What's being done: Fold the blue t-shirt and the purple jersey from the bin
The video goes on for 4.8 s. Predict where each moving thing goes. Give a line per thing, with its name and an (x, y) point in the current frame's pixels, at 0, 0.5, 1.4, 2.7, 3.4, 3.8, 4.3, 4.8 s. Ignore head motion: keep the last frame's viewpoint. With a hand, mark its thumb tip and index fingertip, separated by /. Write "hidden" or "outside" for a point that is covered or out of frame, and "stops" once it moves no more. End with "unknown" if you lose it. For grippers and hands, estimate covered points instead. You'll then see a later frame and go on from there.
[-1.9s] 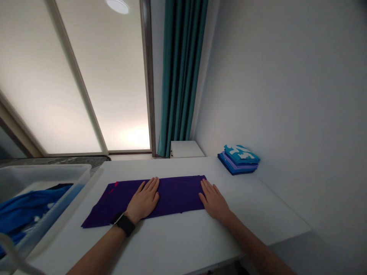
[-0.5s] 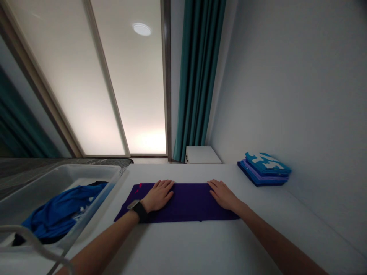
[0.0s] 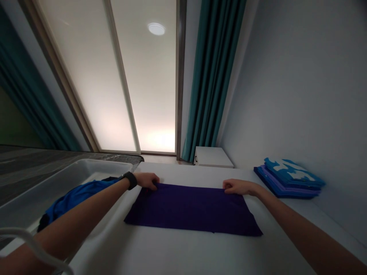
purple jersey: (190, 206) (191, 191) (191, 184) (196, 207) (201, 206) stops
left hand: (155, 190)/(155, 189) (159, 174)/(159, 175) (160, 191)/(161, 190) (192, 208)/(191, 194) (149, 199)/(149, 204) (153, 204)/(149, 211) (154, 205)/(148, 214) (154, 206)/(147, 214)
right hand: (227, 193)/(224, 193) (226, 183)/(226, 184) (229, 197)/(226, 197) (196, 206)/(196, 192) (202, 203)/(201, 190) (189, 197)/(183, 192) (169, 188)/(168, 188) (171, 185)/(169, 185)

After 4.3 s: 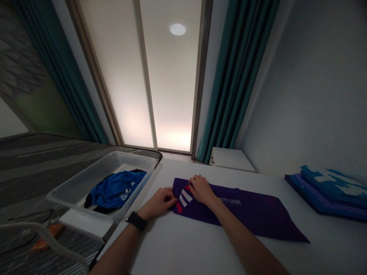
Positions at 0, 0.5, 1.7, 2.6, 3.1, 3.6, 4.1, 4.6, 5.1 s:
purple jersey: (226, 205) (227, 205) (244, 208) stops
left hand: (179, 199)/(173, 207) (179, 200)/(172, 207) (192, 194)/(195, 184) (225, 203)/(223, 190) (179, 194)/(178, 183) (221, 201)/(218, 187) (182, 190)/(183, 179) (220, 202)/(219, 189) (212, 202)/(215, 190)
right hand: (191, 185)/(190, 185) (193, 182)/(191, 182) (224, 201)/(223, 188) unknown

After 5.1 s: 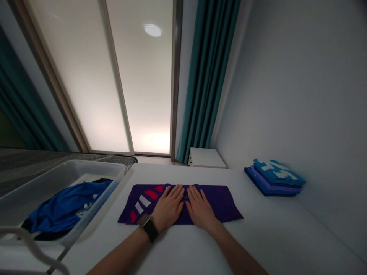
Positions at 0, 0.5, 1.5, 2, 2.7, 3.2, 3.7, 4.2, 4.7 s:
left hand: (182, 202)/(185, 190) (184, 204)/(186, 191) (184, 204)/(186, 191) (184, 204)/(186, 190) (173, 196)/(175, 185) (184, 208)/(190, 194) (177, 210)/(185, 196) (169, 218)/(177, 200) (171, 231)/(184, 210)
right hand: (187, 201)/(187, 189) (197, 200)/(197, 188) (191, 198)/(191, 185) (215, 197)/(215, 186) (221, 199)/(223, 189) (216, 198)/(219, 188) (202, 198)/(206, 187) (204, 190)/(205, 180) (197, 183)/(202, 176)

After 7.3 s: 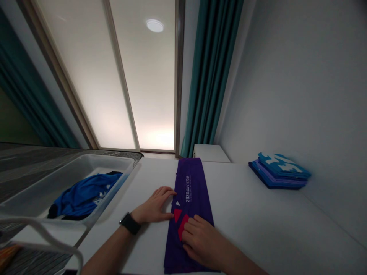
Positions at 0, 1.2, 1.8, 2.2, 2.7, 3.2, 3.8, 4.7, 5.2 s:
left hand: (172, 216)/(178, 195) (182, 213)/(187, 194) (185, 228)/(187, 199) (181, 215)/(186, 195) (173, 168)/(175, 169) (180, 167)/(179, 169) (182, 175)/(183, 172) (189, 242)/(189, 246) outside/(193, 238)
right hand: (185, 247)/(184, 242) (202, 235)/(195, 210) (206, 242)/(200, 211) (207, 235)/(198, 210) (205, 235)/(195, 214) unknown

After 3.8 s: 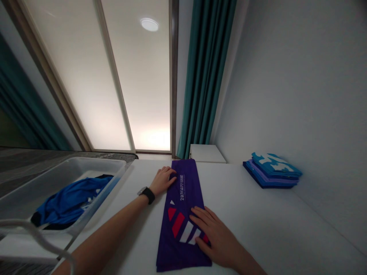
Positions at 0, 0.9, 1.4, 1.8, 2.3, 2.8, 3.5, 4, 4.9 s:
purple jersey: (185, 200) (184, 203) (183, 203) (184, 204) (184, 204) (183, 202) (182, 206) (182, 198) (182, 193)
left hand: (175, 177)/(176, 174) (181, 248)/(180, 252) outside/(185, 244) (167, 263)/(186, 269) outside/(187, 266) (170, 259)/(187, 254) (175, 255)/(176, 267) (178, 198)/(176, 209) (166, 182)/(168, 186)
right hand: (198, 240)/(188, 218) (190, 273)/(190, 264) (193, 243)/(191, 243) (196, 266)/(190, 257) (181, 265)/(182, 265) (187, 251)/(183, 254) (192, 263)/(191, 263) (186, 207)/(191, 211) (182, 189)/(184, 190)

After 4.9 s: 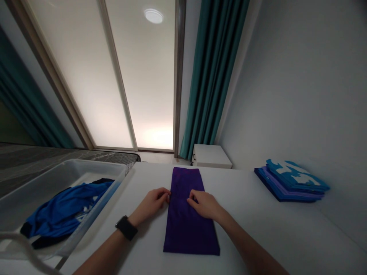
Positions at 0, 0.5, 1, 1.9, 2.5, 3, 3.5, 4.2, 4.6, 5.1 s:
left hand: (171, 193)/(173, 197) (171, 198)/(174, 199) (169, 195)/(170, 199) (176, 225)/(181, 208) (170, 220)/(175, 200) (163, 203)/(168, 201) (162, 202)/(166, 200) (190, 228)/(192, 206) (185, 229)/(184, 205) (175, 217)/(178, 198)
right hand: (189, 200)/(190, 201) (189, 197)/(189, 199) (193, 196)/(192, 196) (175, 235)/(179, 207) (191, 221)/(193, 201) (202, 197)/(202, 201) (203, 197)/(201, 201) (195, 215)/(189, 200) (191, 219)/(190, 199) (197, 211)/(194, 194)

